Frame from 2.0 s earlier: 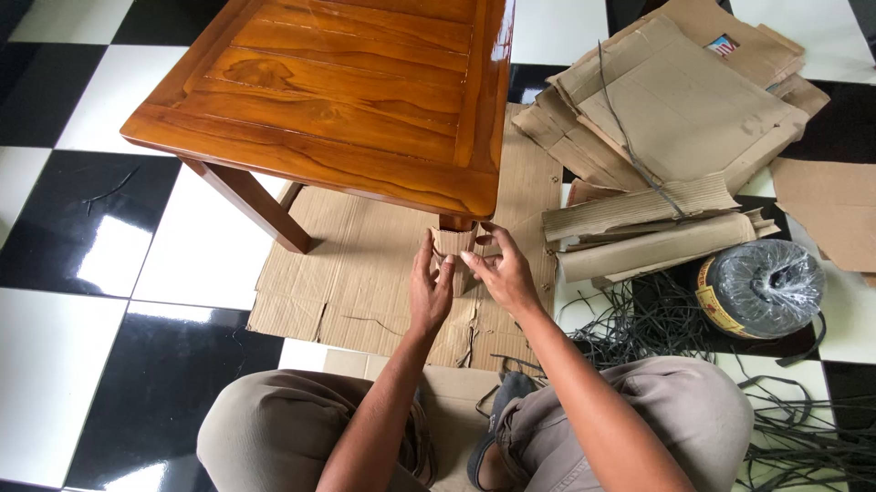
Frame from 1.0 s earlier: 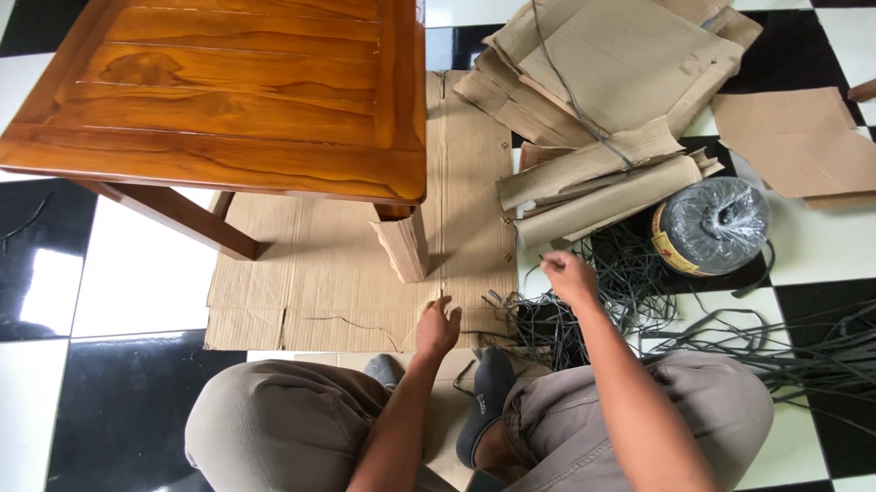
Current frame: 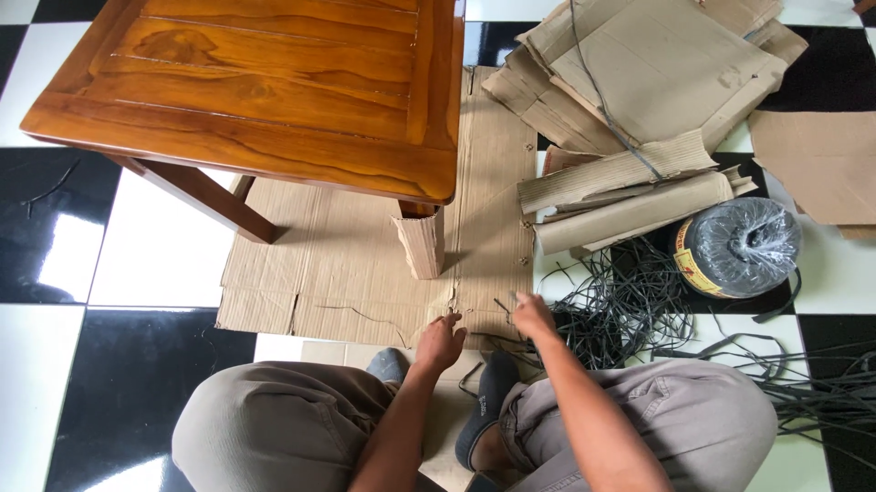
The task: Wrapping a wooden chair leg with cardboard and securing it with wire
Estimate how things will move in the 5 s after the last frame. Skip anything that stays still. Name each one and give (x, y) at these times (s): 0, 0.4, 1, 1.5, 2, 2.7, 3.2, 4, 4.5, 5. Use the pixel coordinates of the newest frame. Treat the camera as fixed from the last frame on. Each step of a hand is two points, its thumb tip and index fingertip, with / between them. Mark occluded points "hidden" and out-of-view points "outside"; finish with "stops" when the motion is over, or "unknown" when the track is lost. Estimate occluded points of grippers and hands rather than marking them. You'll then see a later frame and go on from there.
corrugated cardboard sleeve: (422, 245) (422, 245) (422, 245) (422, 245) (422, 245) (419, 212) (420, 212) (417, 210) (417, 213) (402, 232)
short black tie string: (509, 305) (512, 273) (497, 282) (458, 229) (413, 212) (432, 227) (479, 220) hidden hidden hidden
left hand: (462, 332)/(460, 320) (473, 301)/(474, 292) (491, 276)/(493, 277) (422, 244)/(388, 218) (415, 220)/(396, 206) (439, 224)/(390, 181) (444, 218)/(407, 178) (442, 216)/(410, 177) (441, 225)/(405, 172) (392, 180)/(399, 183)
right hand: (519, 308)/(512, 298) (518, 261)/(518, 258) (501, 290)/(503, 279) (503, 224)/(497, 215) (425, 221)/(443, 188) (416, 218)/(442, 195) (515, 225)/(520, 233) (437, 175)/(435, 188) (400, 219)/(419, 193) (399, 219)/(423, 189)

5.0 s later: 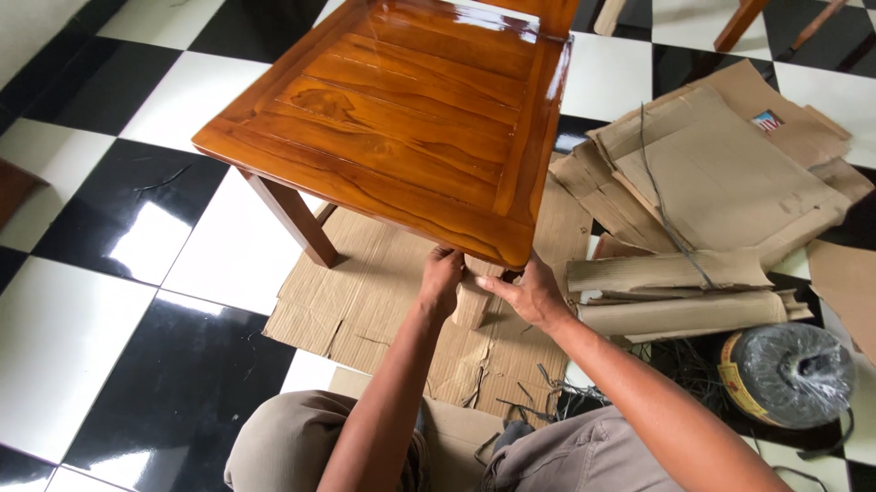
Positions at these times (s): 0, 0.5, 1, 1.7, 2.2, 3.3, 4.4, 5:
short black tie string: hidden (443, 281) (474, 286) (479, 293) (489, 288) stops
left hand: (467, 242)/(472, 245) (454, 273)/(457, 275) (474, 284)/(478, 287) (489, 289)/(487, 294) (499, 301)/(497, 304) (495, 308)/(495, 305) (496, 287)/(496, 294) (498, 305)/(497, 307)
right hand: (475, 281)/(499, 258) (481, 273)/(502, 260) (507, 285)/(506, 286) (494, 322)/(483, 321) (502, 290)/(496, 286) (497, 293)/(494, 299) (520, 303)/(514, 280) (509, 299)/(500, 297)

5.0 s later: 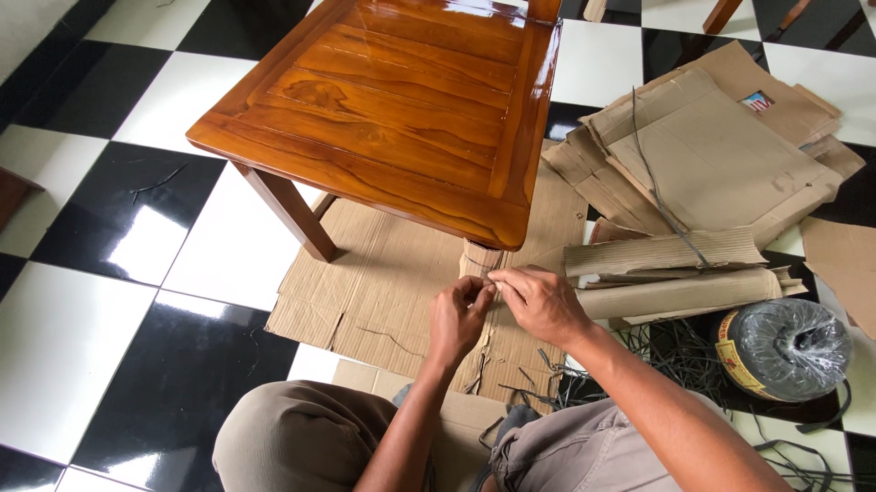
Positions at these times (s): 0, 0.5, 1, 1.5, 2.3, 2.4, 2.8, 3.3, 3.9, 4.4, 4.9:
left hand: (492, 291)/(491, 293) (458, 266)/(479, 276) (473, 274)/(480, 271) (488, 284)/(482, 278) (480, 283)/(478, 284) (483, 284)/(480, 286) (482, 281)/(479, 282) (481, 272)/(483, 268) stops
right hand: (502, 285)/(493, 283) (496, 281)/(492, 285) (494, 279)/(496, 287) (501, 277)/(496, 274) (505, 270)/(502, 270) (501, 270)/(497, 268) (495, 277)/(482, 267) stops

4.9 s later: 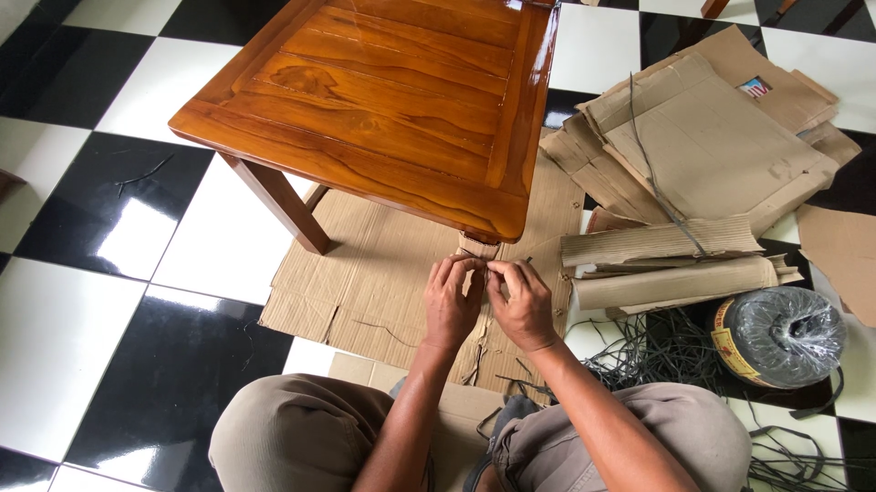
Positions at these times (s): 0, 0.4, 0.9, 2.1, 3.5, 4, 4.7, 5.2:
corrugated cardboard sleeve: (476, 261) (476, 261) (476, 261) (477, 269) (466, 280) stops
short black tie string: hidden hidden hidden hidden hidden (559, 371) (542, 351) (527, 363)
left hand: (479, 271)/(483, 269) (477, 271)/(479, 267) (478, 272)/(479, 268) (472, 268)/(462, 245) (485, 354)/(481, 344) (506, 375)/(506, 366) (524, 351)/(523, 351) (526, 363)/(526, 359)
right hand: (493, 273)/(489, 269) (489, 277)/(486, 271) (490, 275)/(486, 271) (489, 277)/(498, 248) (581, 359)/(575, 351) (569, 388)/(557, 376) (525, 395)/(520, 399) (553, 336)/(538, 339)

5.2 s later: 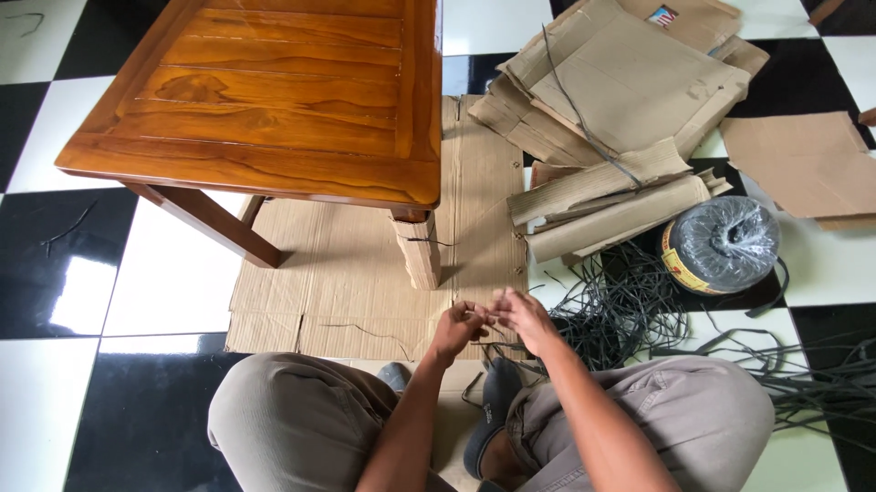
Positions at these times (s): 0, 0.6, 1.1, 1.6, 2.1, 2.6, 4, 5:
corrugated cardboard sleeve: (418, 251) (420, 248) (415, 235) (414, 227) (413, 230) stops
short black tie string: (487, 316) (516, 241) (455, 213) (436, 227) (406, 240) (405, 245) (400, 244) (412, 250)
left hand: (486, 315)/(486, 312) (442, 290)/(426, 278) (429, 252)/(404, 241) (430, 240)/(393, 218) (382, 227)/(398, 223) (399, 222)/(403, 216) (393, 235)/(392, 230) (413, 253)/(412, 254)
right hand: (506, 284)/(494, 290) (517, 244)/(518, 246) (459, 209)/(460, 210) (437, 218)/(435, 210) (398, 240)/(422, 203) (385, 246)/(419, 212) (390, 247)/(416, 213) (431, 252)/(430, 251)

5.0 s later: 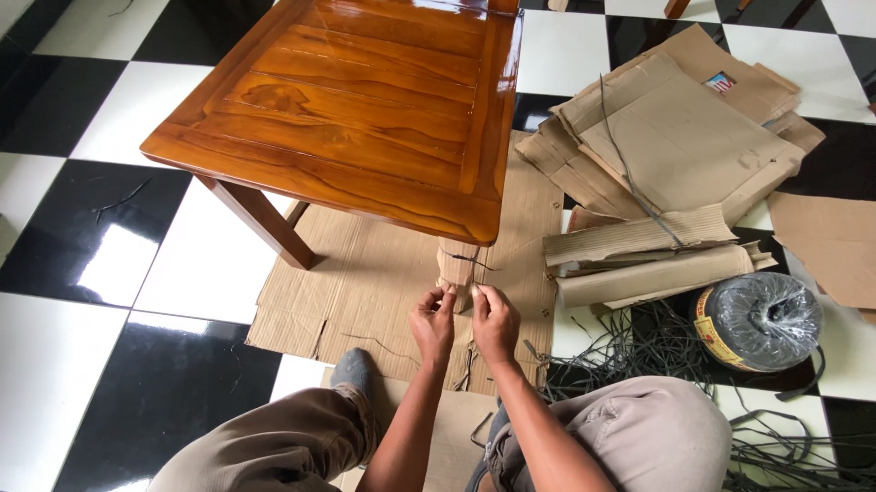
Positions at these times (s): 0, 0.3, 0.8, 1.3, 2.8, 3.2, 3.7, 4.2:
short black tie string: (456, 286) (457, 290) (459, 296) (459, 295) (469, 313) (463, 301) (457, 289) (453, 293)
left hand: (455, 288)/(453, 289) (459, 291)/(459, 292) (467, 298)/(463, 300) (470, 299)/(466, 301) (468, 303)/(464, 310) (469, 300)/(465, 307) (464, 301)/(461, 305) (453, 300)/(452, 302)
right hand: (476, 292)/(474, 290) (472, 303)/(468, 299) (456, 316)/(454, 322) (470, 310)/(469, 293) (493, 347)/(490, 353) (470, 318)/(477, 295) (473, 309)/(459, 295) (467, 300)/(462, 299)

